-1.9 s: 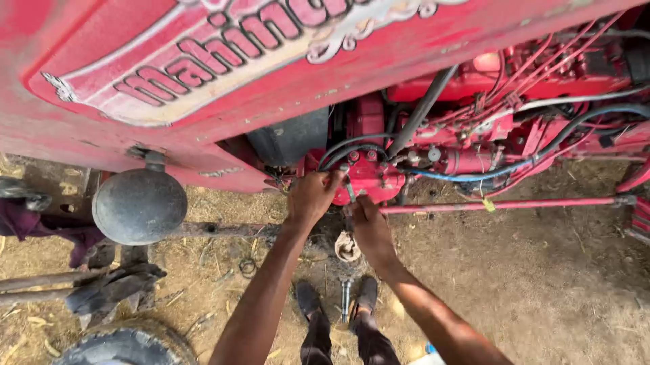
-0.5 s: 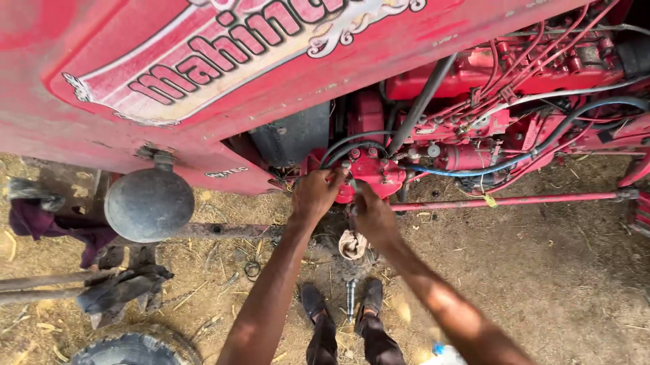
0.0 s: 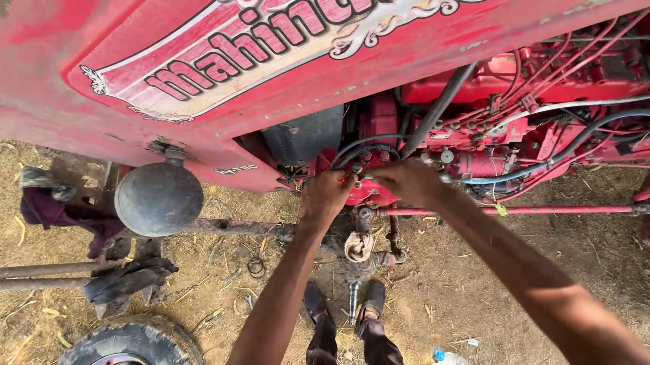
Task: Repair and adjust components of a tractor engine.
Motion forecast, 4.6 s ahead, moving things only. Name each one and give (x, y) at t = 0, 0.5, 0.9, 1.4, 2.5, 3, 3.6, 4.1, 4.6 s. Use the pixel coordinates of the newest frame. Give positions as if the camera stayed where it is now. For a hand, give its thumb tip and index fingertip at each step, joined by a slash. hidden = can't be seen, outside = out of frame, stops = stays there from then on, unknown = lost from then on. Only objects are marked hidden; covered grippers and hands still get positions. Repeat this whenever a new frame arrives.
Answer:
silver ring spanner: (391, 178) (386, 204) (395, 189) (401, 193) (390, 198) (406, 180) (405, 178) (401, 196) (394, 193)
left hand: (355, 178)/(349, 179) (353, 176)/(346, 180) (351, 177)/(346, 180) (350, 176)/(345, 176) (350, 178)/(346, 179) (353, 179)/(347, 178) (342, 180)/(343, 172) stops
right hand: (376, 183)/(367, 175) (373, 191)/(367, 176) (376, 189)/(363, 179) (372, 190)/(362, 172) (373, 187)/(380, 192) (377, 195)/(384, 190) (412, 194)/(419, 172) (407, 207)/(414, 186) (412, 195)/(399, 192)

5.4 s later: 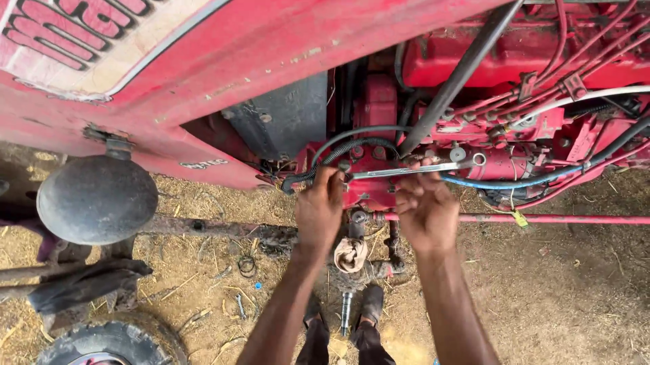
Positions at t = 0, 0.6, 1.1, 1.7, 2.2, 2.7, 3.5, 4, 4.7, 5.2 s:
silver ring spanner: (409, 169) (412, 181) (404, 199) (465, 185) (460, 207) (453, 221) (459, 189) (456, 203) (449, 220) (457, 193)
left hand: (335, 176)/(335, 175) (336, 188)/(339, 175) (340, 192)/(341, 186) (394, 192)/(390, 191) (385, 182)/(386, 175) (390, 185)/(388, 184) (372, 178)/(376, 172) (371, 188)/(377, 174) (384, 188)/(380, 186) (376, 187)/(375, 185)
right hand: (424, 178)/(425, 173) (421, 202)/(427, 174) (430, 195)/(419, 192) (498, 178)/(480, 181) (463, 221)/(471, 205) (472, 233)/(464, 223) (477, 204)/(485, 190) (465, 226)/(469, 199) (468, 214)/(447, 210) (472, 192)/(464, 193)

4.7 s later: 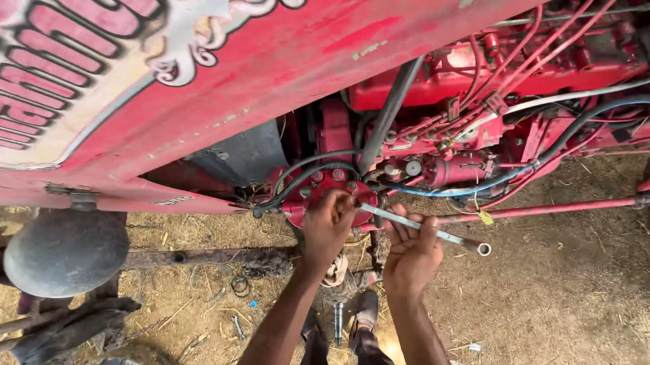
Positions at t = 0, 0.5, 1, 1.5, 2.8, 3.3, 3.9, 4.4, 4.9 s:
silver ring spanner: (416, 225) (422, 198) (419, 194) (422, 200) (417, 171) (410, 167) (412, 176) (409, 183) (414, 190)
left hand: (353, 200)/(350, 198) (346, 199)/(346, 197) (342, 189)/(346, 179) (348, 194)/(353, 187) (349, 195)/(350, 195) (343, 188)/(343, 181) (340, 189)/(344, 186) (333, 193)/(337, 187) (338, 202)/(341, 194)
right hand: (434, 217)/(414, 216) (436, 196)/(428, 197) (428, 214)/(434, 190) (434, 218)/(436, 195) (424, 164)/(416, 167) (422, 190)/(416, 169) (428, 190)/(424, 170) (424, 201)/(420, 177) (429, 204)/(424, 181)

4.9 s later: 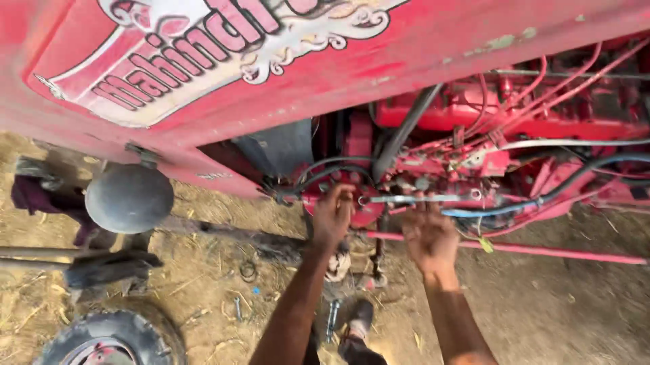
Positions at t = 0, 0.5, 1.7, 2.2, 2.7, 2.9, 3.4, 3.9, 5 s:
silver ring spanner: (418, 199) (389, 200) (373, 172) (377, 189) (380, 198) (386, 227) (416, 221) (416, 218) (404, 238)
left hand: (347, 197)/(352, 190) (313, 197)/(320, 195) (315, 190)/(318, 179) (316, 197)/(319, 186) (322, 194)/(327, 196) (331, 209)/(338, 221) (309, 205)/(308, 186) (314, 201)/(314, 184) (316, 206)/(315, 190)
right hand: (430, 215)/(429, 193) (413, 192)/(397, 195) (397, 184)/(397, 175) (394, 205)/(397, 189) (405, 196)/(390, 197) (381, 237)/(371, 257) (390, 204)/(388, 215) (381, 204)/(382, 209) (399, 229)/(401, 231)

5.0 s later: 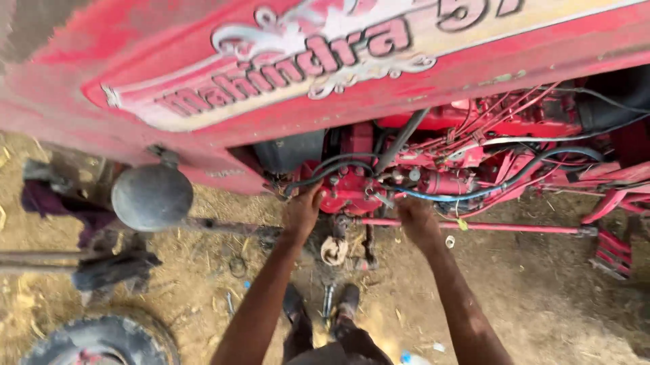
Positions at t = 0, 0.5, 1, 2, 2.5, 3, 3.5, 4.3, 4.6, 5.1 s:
silver ring spanner: (404, 213) (369, 196) (367, 201) (374, 175) (370, 185) (375, 193) (373, 193) (403, 194) (406, 200) (405, 208)
left hand: (323, 189)/(321, 175) (322, 193)/(318, 181) (322, 191)/(319, 177) (320, 191)/(316, 179) (320, 192)/(316, 180) (321, 190)/(318, 179) (317, 190)/(314, 179) (316, 195)/(312, 181) (313, 193)/(311, 178) (313, 200)/(310, 189)
right hand: (400, 205)/(401, 207) (364, 192)/(365, 198) (362, 198)/(366, 194) (360, 177)/(362, 178) (359, 188)/(363, 188) (373, 202)/(379, 170) (369, 201)/(373, 172) (389, 190)/(389, 189) (390, 205)/(394, 177) (391, 209)/(398, 180)

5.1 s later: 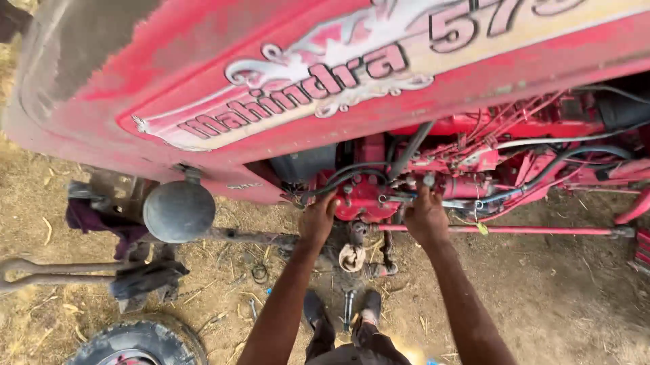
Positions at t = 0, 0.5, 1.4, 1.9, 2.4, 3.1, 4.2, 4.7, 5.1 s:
silver ring spanner: (429, 202) (423, 202) (638, 255) outside hidden hidden hidden hidden hidden
beige cloth rag: (351, 258) (351, 258) (481, 291) outside outside outside (577, 198) (585, 189) (599, 187)
left hand: (337, 195)/(333, 184) (335, 227)/(334, 208) (457, 275)/(445, 265) (649, 253)/outside outside outside (527, 167)/(526, 163) (538, 167)/(534, 160) (537, 171)/(534, 160)
right hand: (414, 203)/(421, 174) (438, 213)/(425, 214) (474, 318)/(472, 314) outside outside outside (568, 196)/(558, 186) (575, 184)/(568, 180) (587, 181)/(577, 175)

